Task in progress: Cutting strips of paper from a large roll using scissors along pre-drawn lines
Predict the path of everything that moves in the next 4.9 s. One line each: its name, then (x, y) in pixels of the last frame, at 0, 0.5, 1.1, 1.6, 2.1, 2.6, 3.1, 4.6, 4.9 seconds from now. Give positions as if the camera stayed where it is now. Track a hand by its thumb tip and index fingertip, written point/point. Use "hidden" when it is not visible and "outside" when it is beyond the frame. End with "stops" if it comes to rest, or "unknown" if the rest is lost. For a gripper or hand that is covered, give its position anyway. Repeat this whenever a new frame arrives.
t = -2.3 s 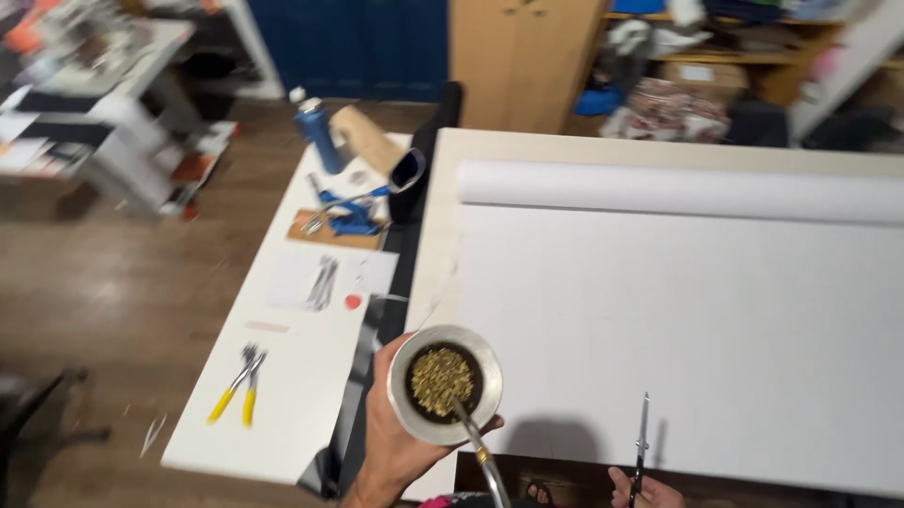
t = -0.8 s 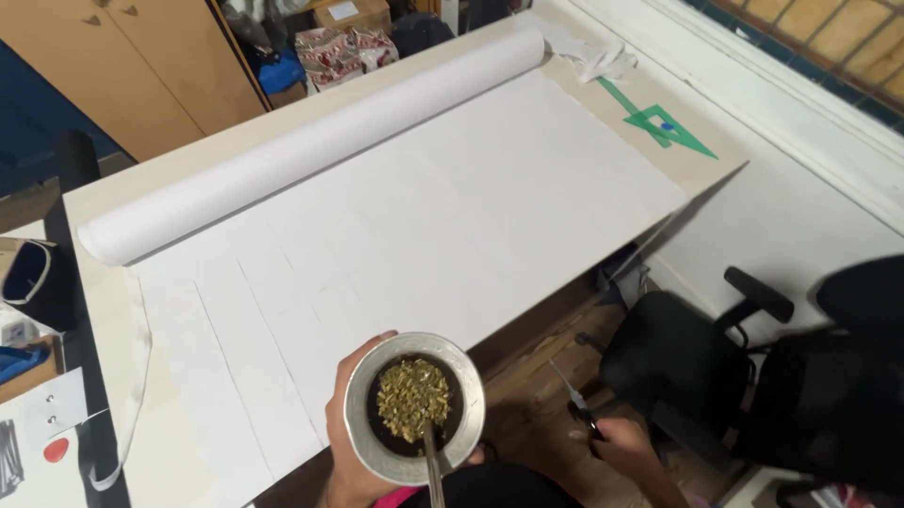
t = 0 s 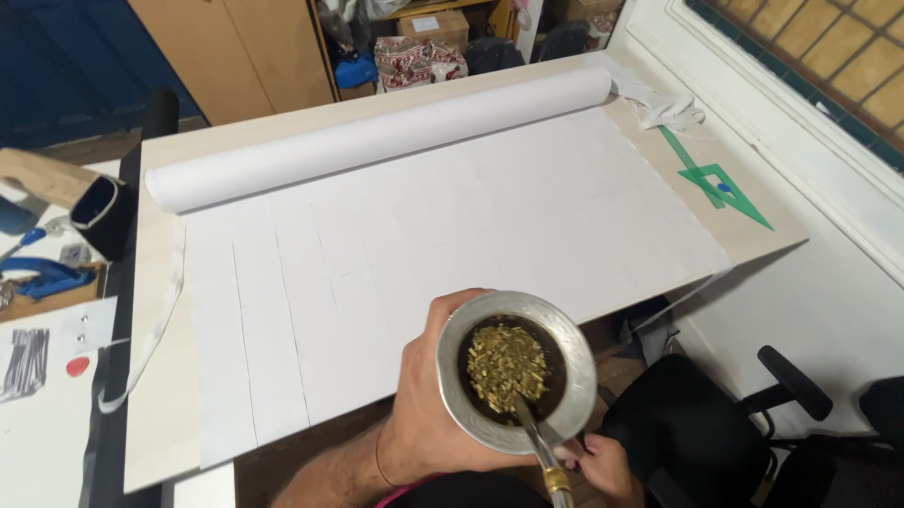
metal mate cup with straw: (514, 373) (532, 415) (467, 393) (111, 424) outside outside outside (0, 492) (0, 492)
black-handled scissors: (581, 440) hidden hidden (498, 375) (389, 392) (409, 406) (382, 426) (365, 434) (366, 423)
left hand: (556, 454)/(493, 298) outside/(495, 332) (484, 491)/(404, 326) (144, 421)/(3, 432) outside outside outside (343, 409)/(341, 418) (343, 409)/(342, 419)

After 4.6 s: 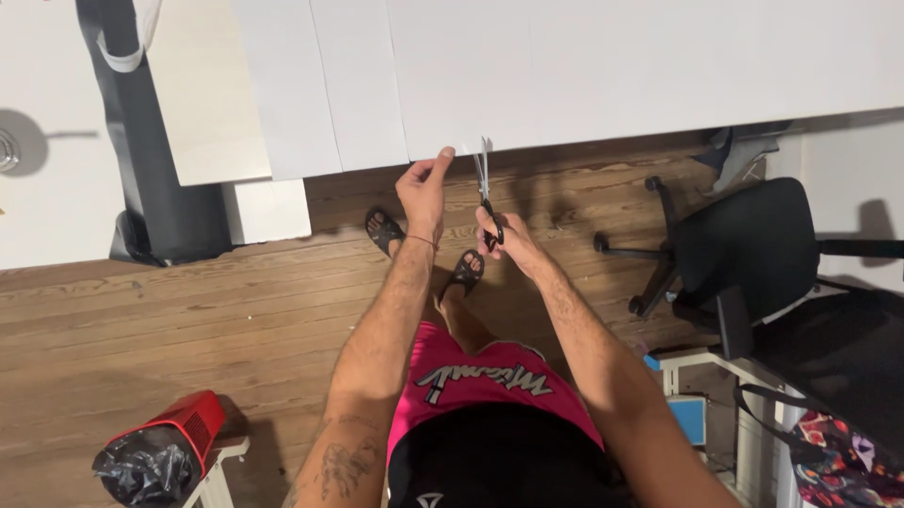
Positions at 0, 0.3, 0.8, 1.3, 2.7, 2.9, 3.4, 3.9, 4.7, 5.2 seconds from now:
black-handled scissors: (486, 193) (481, 178) (481, 176) (480, 176) (478, 177) (479, 173) (481, 173) (484, 172) (487, 168) (487, 159)
left hand: (452, 152)/(446, 162) (452, 152)/(446, 164) (451, 153)/(446, 164) (451, 153)/(446, 163) (451, 153)/(445, 164) (451, 155)/(445, 164) (454, 160)/(446, 175) (477, 180)/(463, 155) (498, 153)/(457, 140) (500, 153)/(456, 140)
right hand: (475, 206)/(478, 242) (468, 197)/(475, 226) (466, 195)/(477, 224) (463, 193)/(475, 224) (459, 196)/(475, 227) (461, 193)/(477, 223) (464, 192)/(480, 223) (470, 184)/(483, 219) (472, 185)/(489, 221) (471, 181)/(485, 213)

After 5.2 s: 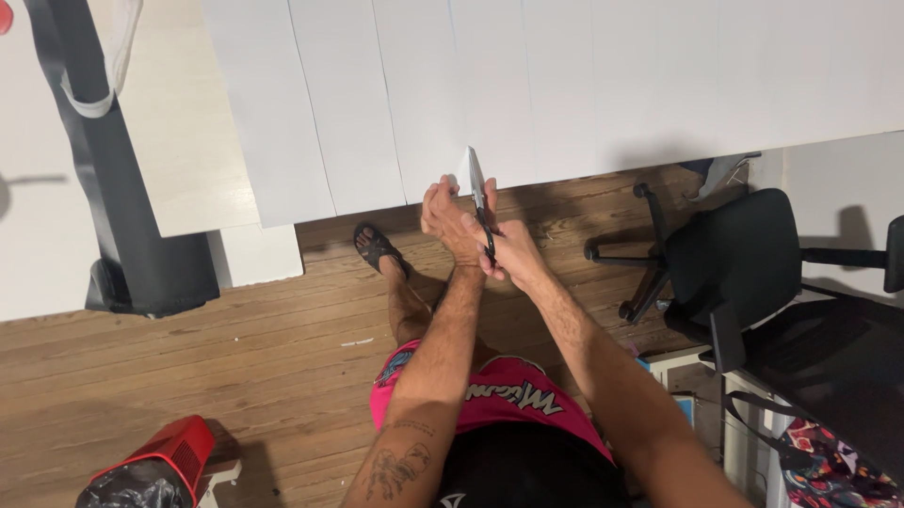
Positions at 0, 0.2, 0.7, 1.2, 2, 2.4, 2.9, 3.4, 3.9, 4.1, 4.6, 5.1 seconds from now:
black-handled scissors: (479, 202) (480, 198) (480, 177) (476, 148) (472, 117) (470, 102) (466, 79) (463, 49) (457, 28) (456, 12) outside (459, 2)
left hand: (491, 189)/(445, 178) (490, 189)/(444, 178) (479, 186)/(444, 175) (485, 190)/(444, 177) (496, 187)/(445, 173) (497, 182)/(445, 172) (493, 174)/(445, 168) (494, 173)/(446, 167) (494, 172)/(447, 166) (494, 171)/(447, 165) (494, 162)/(441, 152) (486, 82)/(426, 7)
right hand: (464, 224)/(479, 256) (462, 219)/(478, 248) (461, 199)/(474, 227) (458, 170)/(473, 198) (453, 126)/(475, 168) (449, 112)/(472, 154) (446, 89)/(468, 133) (441, 57)/(465, 104) (435, 34)/(457, 80) (433, 20)/(456, 67) (428, 4)/(453, 52) (440, 30)/(456, 62)

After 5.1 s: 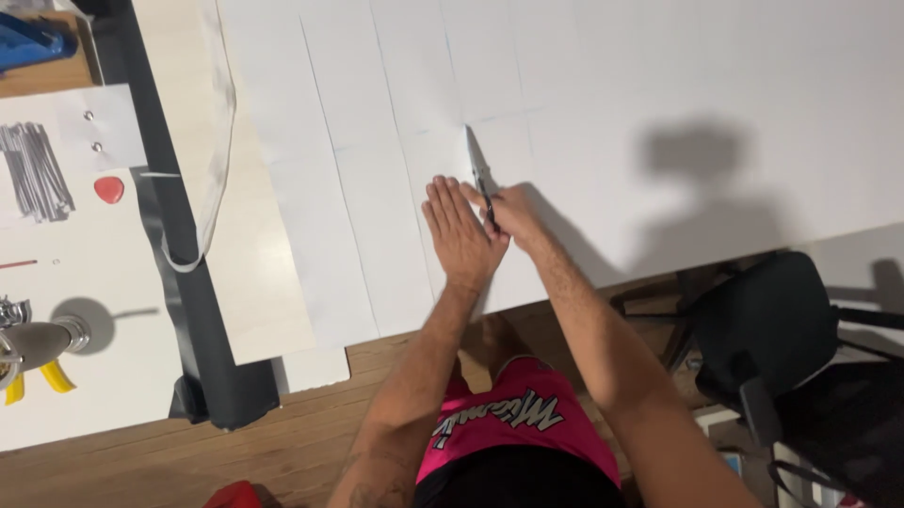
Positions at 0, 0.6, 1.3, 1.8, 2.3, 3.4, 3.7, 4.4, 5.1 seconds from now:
black-handled scissors: (479, 176) (474, 160) (465, 124) (459, 93) (456, 64) outside outside outside outside
left hand: (505, 231)/(452, 182) (505, 224)/(450, 182) (517, 210)/(447, 175) (517, 205)/(445, 172) (518, 197)/(446, 166) (514, 197)/(445, 164) stops
right hand: (464, 198)/(479, 221) (460, 186)/(472, 209) (444, 139)/(464, 172) (438, 110)/(459, 145) (433, 78)/(457, 114) (421, 9)/(447, 51) outside/(444, 22) outside outside

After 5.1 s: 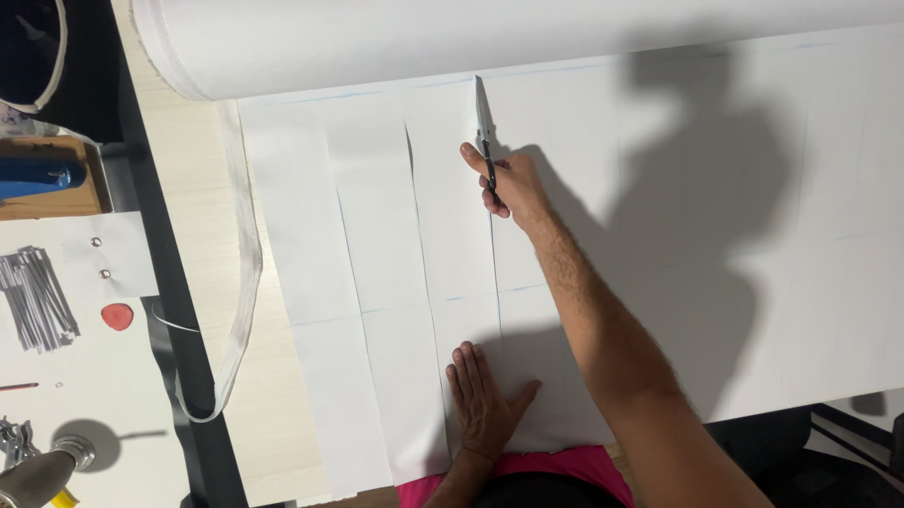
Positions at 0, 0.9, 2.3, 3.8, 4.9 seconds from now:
black-handled scissors: (484, 135) (602, 406) outside (577, 499) (577, 499)
left hand: (538, 379)/(474, 350) (551, 416)/(492, 377) (571, 451)/(538, 407) (563, 439)/(536, 404) (553, 438)/(537, 407)
right hand: (461, 148)/(485, 182) (578, 445)/(587, 447) outside outside outside

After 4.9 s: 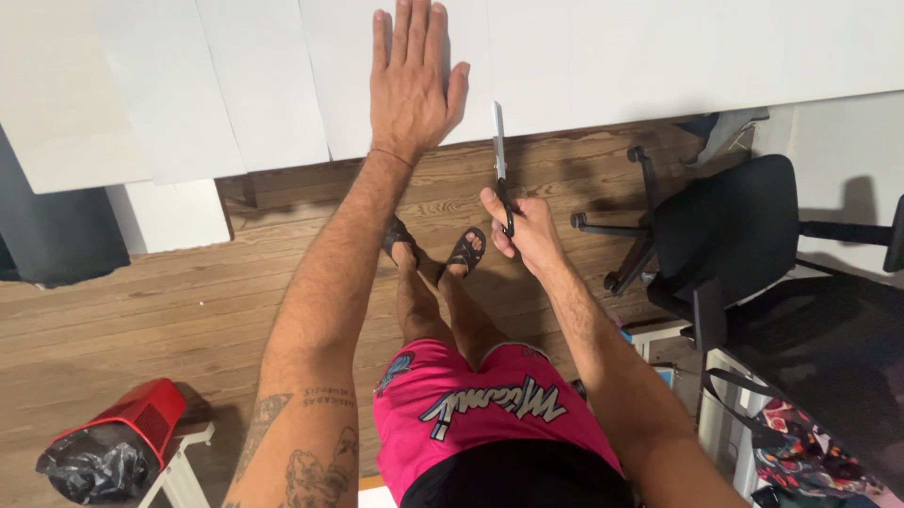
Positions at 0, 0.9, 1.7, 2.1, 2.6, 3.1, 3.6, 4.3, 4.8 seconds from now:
black-handled scissors: (501, 168) (502, 143) (502, 104) (500, 79) (497, 42) (496, 4) outside outside outside
left hand: (464, 64)/(437, 5) (469, 65)/(439, 1) (469, 65)/outside (471, 61)/outside (463, 52)/outside (462, 47)/outside (462, 44)/outside (462, 38)/outside (463, 33)/outside
right hand: (481, 194)/(505, 233) (480, 163)/(502, 203) (473, 118)/(486, 157) (475, 95)/(492, 143) (470, 59)/(490, 113) (470, 19)/(489, 80) outside/(487, 50) outside/(486, 6) outside

